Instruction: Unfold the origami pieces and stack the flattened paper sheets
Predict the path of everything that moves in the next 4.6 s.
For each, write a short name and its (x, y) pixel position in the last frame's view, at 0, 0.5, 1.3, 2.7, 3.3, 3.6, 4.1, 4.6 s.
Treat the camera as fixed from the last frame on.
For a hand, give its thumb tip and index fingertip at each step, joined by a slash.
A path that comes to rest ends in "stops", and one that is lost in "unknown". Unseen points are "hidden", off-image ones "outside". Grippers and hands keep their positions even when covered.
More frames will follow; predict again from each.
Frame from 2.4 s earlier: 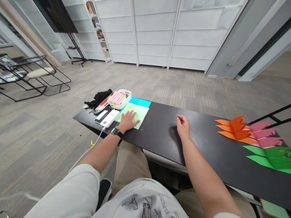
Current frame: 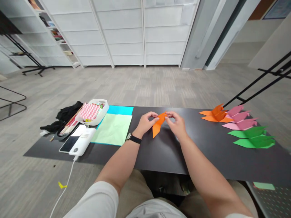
orange origami crane: (159, 123) (160, 125) (162, 126) (161, 115) (161, 115) (161, 114) (161, 114) (164, 118)
left hand: (159, 118)/(158, 117) (163, 122)/(161, 121) (163, 122)/(160, 120) (159, 118)/(158, 116) (159, 118)/(158, 116) (159, 117)/(158, 118) (161, 118)/(161, 119) (164, 122)/(164, 120)
right hand: (166, 118)/(165, 115) (171, 117)/(168, 117) (174, 117)/(171, 116) (161, 122)/(163, 122) (162, 120)/(163, 120) (162, 121)/(163, 119) (164, 120)/(163, 120) (166, 120)/(165, 120)

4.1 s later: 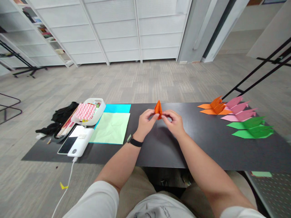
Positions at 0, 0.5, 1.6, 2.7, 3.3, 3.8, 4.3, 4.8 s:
orange origami crane: (158, 110) (161, 114) (166, 117) (161, 119) (160, 117) (160, 118) (162, 113) (161, 115)
left hand: (159, 114)/(159, 115) (162, 118)/(161, 116) (159, 119)/(164, 116) (158, 118)/(160, 117) (157, 118)/(159, 117) (155, 117)/(158, 117) (160, 118)/(159, 111) (156, 115)/(154, 111)
right hand: (162, 116)/(161, 116) (163, 116)/(162, 116) (168, 114)/(165, 114) (163, 117)/(160, 114) (165, 117)/(161, 113) (165, 119)/(161, 116) (168, 114)/(166, 114) (165, 116)/(166, 111)

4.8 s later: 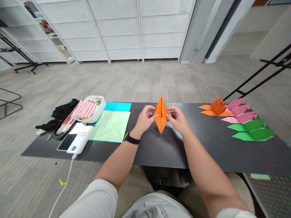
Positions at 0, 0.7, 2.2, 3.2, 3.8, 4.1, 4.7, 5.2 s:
orange origami crane: (161, 114) (162, 115) (161, 112) (158, 108) (162, 106) (167, 109) (165, 112) (158, 110)
left hand: (157, 115)/(154, 110) (160, 117)/(158, 116) (157, 116)/(160, 113) (153, 109)/(147, 106) (147, 107)/(146, 107) (148, 108)/(146, 108) (161, 118)/(155, 109) (146, 107)/(148, 110)
right hand: (166, 115)/(166, 111) (165, 116)/(166, 111) (166, 115)/(166, 116) (164, 114)/(165, 115) (173, 109)/(174, 111) (186, 105)/(188, 108) (181, 105)/(183, 109) (172, 111)/(175, 106)

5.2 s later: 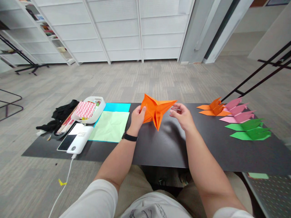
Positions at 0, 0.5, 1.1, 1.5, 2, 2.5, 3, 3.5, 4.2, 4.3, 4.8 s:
orange origami crane: (156, 110) (161, 111) (163, 112) (169, 109) (162, 122) (165, 135) stops
left hand: (145, 107)/(146, 110) (152, 111)/(152, 112) (147, 108)/(148, 111) (148, 112)/(151, 111) (147, 121)/(148, 115) (156, 129)/(157, 120) (166, 139)/(162, 124) (150, 123)/(143, 113) (160, 141)/(159, 123) (159, 141)/(157, 123) (154, 148)/(156, 130)
right hand: (170, 111)/(173, 106) (164, 113)/(169, 107) (177, 110)/(177, 109) (181, 109)/(178, 107) (177, 123)/(178, 118) (178, 135)/(173, 129) (168, 137)/(167, 123) (168, 137)/(168, 123) (173, 143)/(171, 126) (173, 142)/(171, 125) (177, 143)/(173, 129)

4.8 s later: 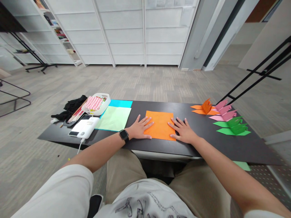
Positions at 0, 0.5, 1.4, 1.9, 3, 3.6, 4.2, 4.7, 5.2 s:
orange origami crane: (160, 125) (161, 125) (126, 104) (112, 118) stops
orange origami crane: (206, 110) (206, 110) (206, 110) (206, 110) (206, 110) (206, 110) (206, 110) (199, 110) (156, 113)
left hand: (151, 137)/(153, 123) (164, 141)/(163, 134) (112, 114)/(111, 117) (106, 127)/(106, 130) (123, 125)/(118, 120) (128, 118)/(124, 113) (161, 112)/(162, 108) (158, 109)/(159, 108) (159, 109)/(157, 111)
right hand: (170, 135)/(168, 123) (175, 128)/(173, 118) (188, 122)/(187, 114) (184, 122)/(187, 114) (184, 122)/(185, 115) (188, 120)/(188, 116) (215, 111)/(222, 108) (205, 110)/(205, 110) (160, 107)/(161, 107)

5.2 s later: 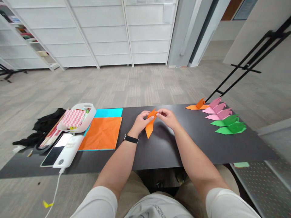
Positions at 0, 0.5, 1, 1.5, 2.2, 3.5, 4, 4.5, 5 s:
orange origami crane: (151, 122) (154, 123) (157, 119) (153, 112) (154, 110) (155, 118) (155, 116) stops
left hand: (154, 117)/(152, 118) (157, 119)/(155, 121) (156, 119)/(154, 119) (154, 115)/(149, 113) (155, 115)/(153, 113) (154, 117)/(155, 117) (155, 117)/(154, 119) (155, 117)/(155, 119) (155, 117)/(153, 121)
right hand: (156, 114)/(156, 114) (160, 112)/(158, 113) (165, 109)/(162, 110) (155, 117)/(155, 115) (155, 116)/(155, 116) (157, 120)/(156, 117) (156, 120)/(158, 116) (157, 115)/(157, 114) (157, 115)/(157, 116)

